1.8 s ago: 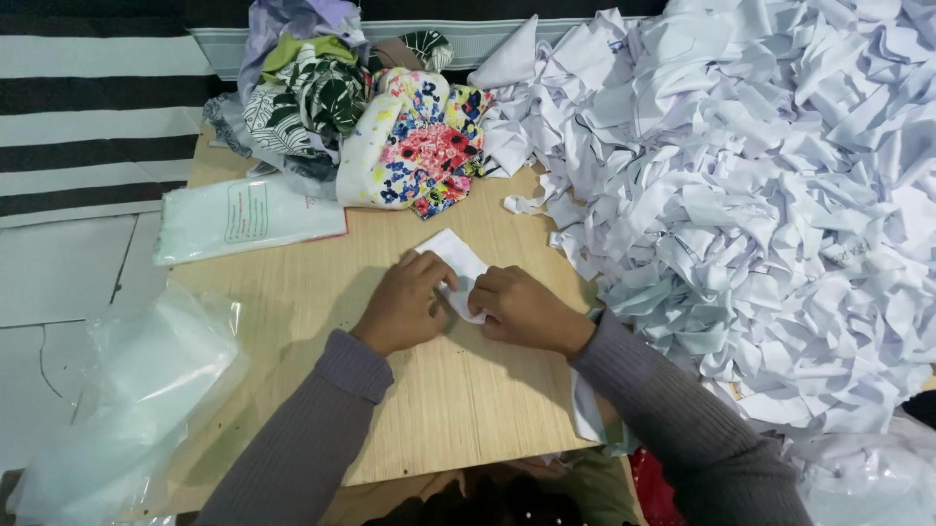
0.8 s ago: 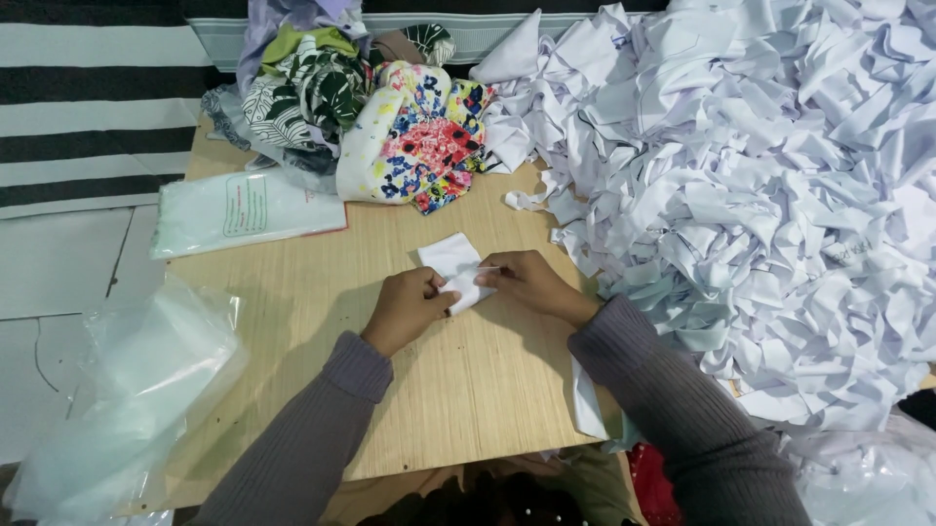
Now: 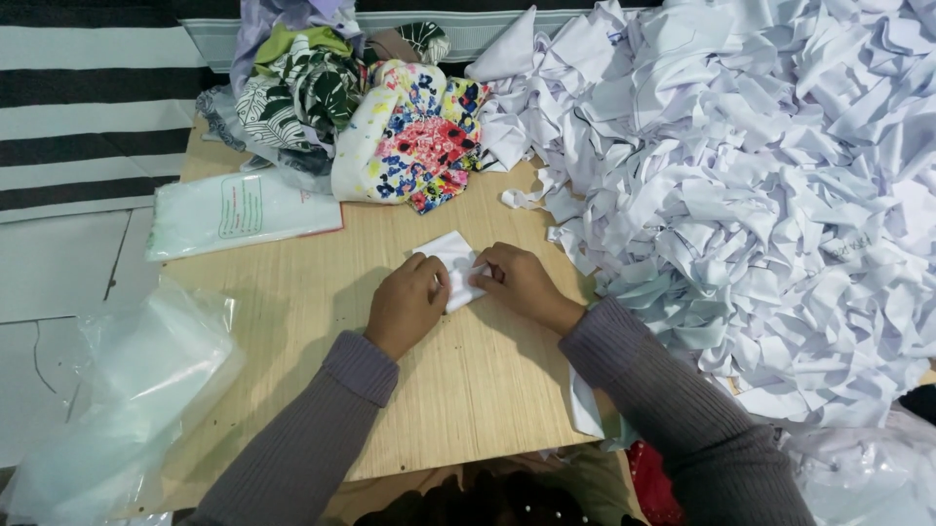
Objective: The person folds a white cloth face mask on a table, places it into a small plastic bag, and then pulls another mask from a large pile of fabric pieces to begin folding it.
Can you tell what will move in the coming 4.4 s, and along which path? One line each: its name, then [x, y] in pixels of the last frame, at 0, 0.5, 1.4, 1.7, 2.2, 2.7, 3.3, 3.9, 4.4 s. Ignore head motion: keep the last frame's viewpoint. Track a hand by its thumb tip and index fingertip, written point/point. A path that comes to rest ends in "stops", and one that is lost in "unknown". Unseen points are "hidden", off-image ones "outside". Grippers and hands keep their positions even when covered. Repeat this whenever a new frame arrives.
left hand: [442, 289]/[443, 286] [456, 305]/[448, 298] [436, 260]/[431, 258] [438, 248]/[427, 251] [432, 254]/[421, 247] [438, 258]/[442, 249] [435, 268]/[440, 246] [129, 441]/[112, 417] [181, 450]/[137, 417]
right hand: [477, 276]/[478, 264] [465, 292]/[460, 288] [474, 257]/[472, 253] [476, 252]/[477, 248] [455, 274]/[447, 238] [447, 306]/[452, 241] [460, 277]/[471, 213] [210, 392]/[166, 377] [184, 411]/[137, 415]

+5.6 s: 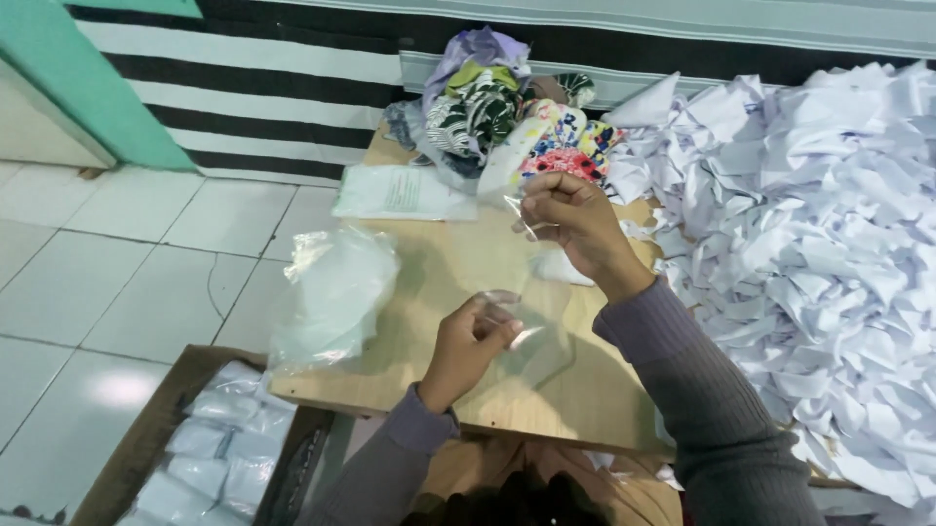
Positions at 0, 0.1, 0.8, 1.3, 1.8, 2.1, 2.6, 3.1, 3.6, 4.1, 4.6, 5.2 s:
small folded white cloth: [560, 267] [560, 267] [560, 267] [560, 267] [561, 265] [562, 275] [569, 257] [557, 263] [559, 276] [577, 257] [574, 268] [572, 278]
small clear plastic bag: [524, 278] [538, 269] [502, 262] [508, 268] [509, 272] [509, 272] [509, 272] [509, 272] [509, 272] [509, 272] [498, 269] [478, 260]
left hand: [522, 323]/[513, 301] [525, 314]/[524, 300] [451, 248]/[466, 247] [480, 251]/[481, 249] [515, 299]/[497, 280] [518, 298]/[498, 277] [562, 267]/[533, 230] [552, 255]/[545, 233] [552, 261]/[540, 261] [557, 288]/[534, 274] [533, 288]/[532, 289] [536, 268]/[534, 272]
right hand: [526, 205]/[525, 189] [570, 214]/[567, 188] [533, 303]/[525, 299] [549, 309]/[543, 311] [562, 264]/[561, 239] [557, 276]/[564, 266] [561, 254]/[568, 248] [568, 242]/[561, 233] [551, 265]/[553, 255] [576, 246]/[579, 235] [569, 254]/[567, 243] [567, 269]/[570, 256]

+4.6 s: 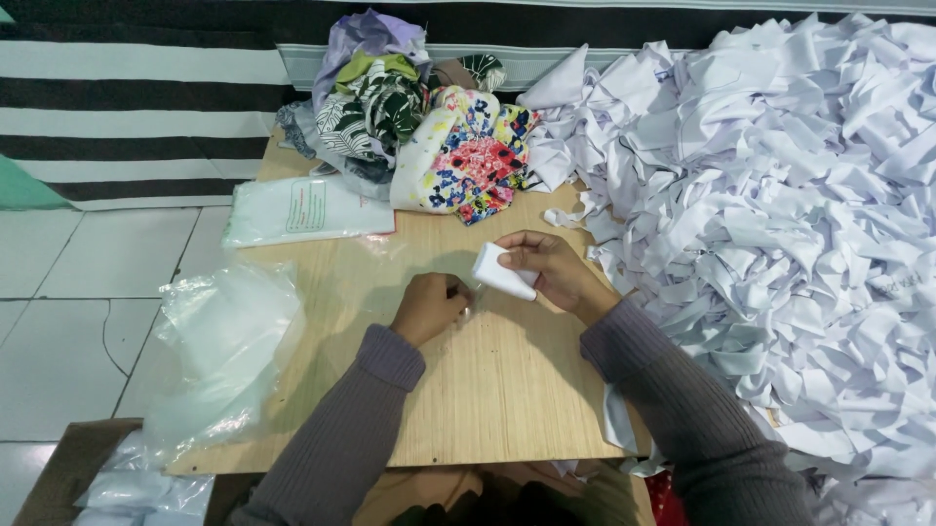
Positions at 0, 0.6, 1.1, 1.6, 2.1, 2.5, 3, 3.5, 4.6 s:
small folded white cloth: [506, 272] [506, 281] [504, 306] [484, 265] [485, 255] [483, 258] [473, 259] [460, 264] [463, 236]
small clear plastic bag: [426, 283] [399, 279] [413, 298] [438, 256] [455, 232] [449, 228] [476, 253] [480, 259] [479, 215]
left hand: [468, 296]/[468, 297] [467, 276]/[465, 280] [497, 285]/[492, 289] [497, 283]/[492, 286] [446, 235]/[420, 208] [462, 246]/[434, 223] [474, 255]/[451, 233] [485, 257]/[468, 233] [423, 235]/[430, 228]
right hand: [498, 257]/[497, 244] [500, 272]/[501, 257] [489, 283]/[472, 274] [491, 277]/[474, 244] [494, 261]/[485, 224] [483, 259]/[487, 238] [484, 266]/[493, 256] [490, 259]/[494, 252] [525, 209]/[528, 200]

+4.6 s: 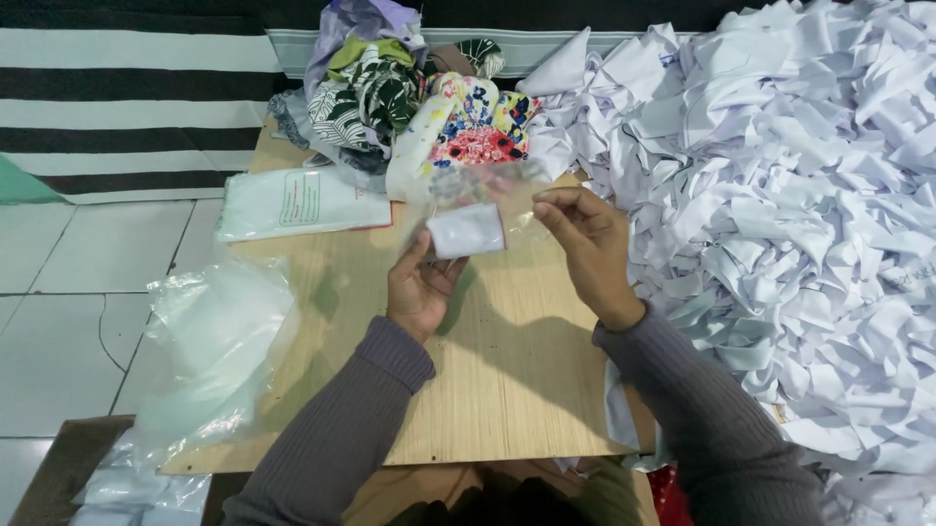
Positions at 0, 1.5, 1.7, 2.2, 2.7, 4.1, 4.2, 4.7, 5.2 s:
small folded white cloth: [467, 231] [461, 253] [466, 249] [457, 257] stops
small clear plastic bag: [483, 209] [503, 235] [508, 224] [513, 246] stops
rounded white fabric piece: hidden hidden hidden hidden [859, 159] outside [933, 138] [613, 208] [523, 320]
left hand: [425, 230]/[433, 222] [452, 252]/[449, 245] [464, 263]/[461, 257] [585, 246]/[595, 236] [810, 198]/[822, 184] outside [886, 106]/[894, 56] [581, 168]/[590, 164] [435, 274]/[434, 293]
right hand: [531, 204]/[534, 194] [544, 224]/[555, 187] [516, 244]/[515, 229] [619, 224]/[620, 207] [868, 182]/[862, 169] outside [893, 68]/[910, 43] [674, 225]/[663, 207] [586, 316]/[572, 285]

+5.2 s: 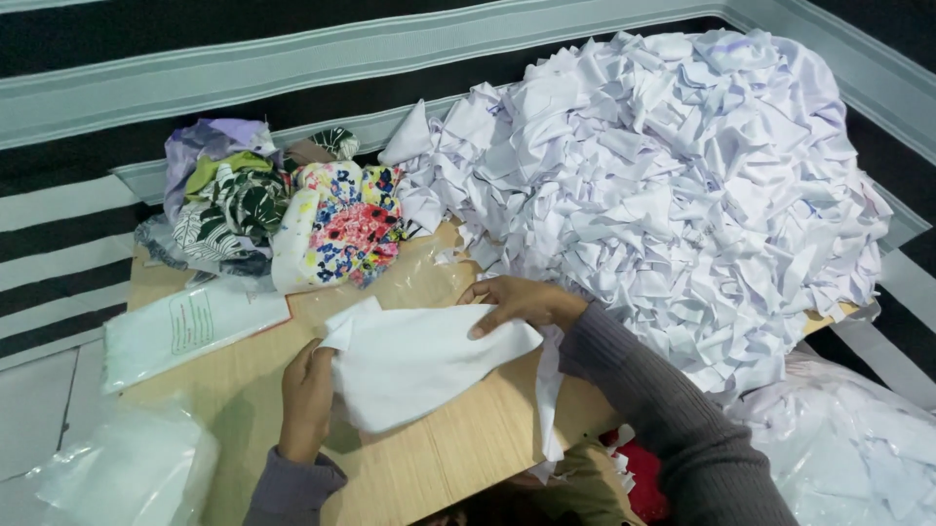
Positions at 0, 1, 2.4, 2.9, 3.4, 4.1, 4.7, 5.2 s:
rounded white fabric piece: [418, 359] [415, 386] [381, 395] stops
angular white fabric piece: hidden hidden [642, 225] [675, 176] [681, 131] [454, 352] [418, 374] [403, 396]
left hand: [331, 343]/[335, 361] [342, 413]/[315, 391] [625, 219]/[628, 216] [662, 199]/[648, 197] [601, 140]/[603, 144] [378, 316]/[379, 299] [317, 328]/[313, 311] [340, 336]/[345, 330]
right hand: [474, 337]/[460, 313] [494, 343]/[489, 317] [659, 231]/[660, 225] [700, 150]/[712, 148] [770, 110]/[784, 114] [510, 255]/[515, 235] [480, 327]/[471, 313] [369, 370]/[365, 345]

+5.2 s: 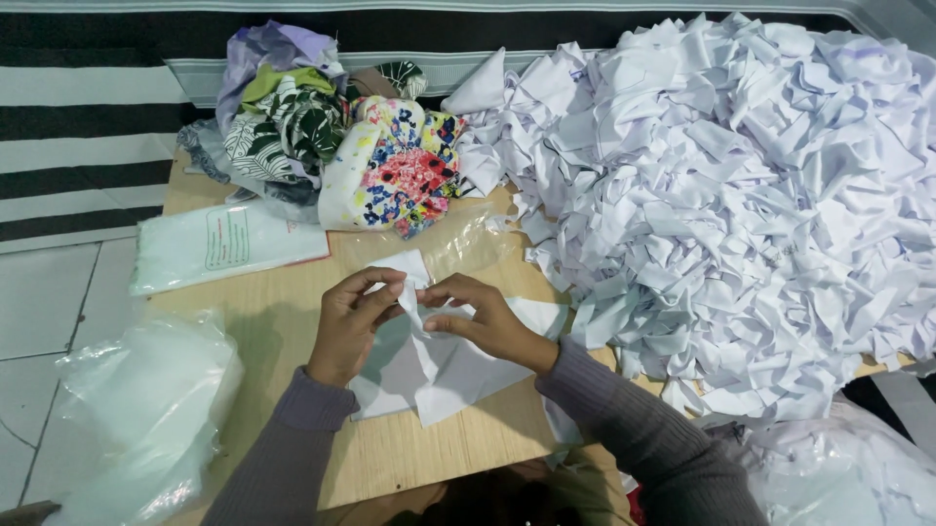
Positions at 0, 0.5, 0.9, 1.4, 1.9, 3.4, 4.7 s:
angular white fabric piece: [450, 358] [447, 351] [455, 348] [447, 292] [435, 300] [434, 296] [445, 339]
left hand: [397, 284]/[401, 280] [401, 300]/[405, 275] [414, 298]/[416, 299] [383, 279]/[387, 262] [422, 231]/[421, 213] [379, 263]/[372, 239] [366, 323]/[340, 304]
right hand: [422, 325]/[420, 299] [409, 325]/[411, 307] [425, 312]/[436, 302] [440, 298]/[437, 283] [497, 259]/[484, 233] [490, 291]/[481, 281] [497, 322]/[485, 311]

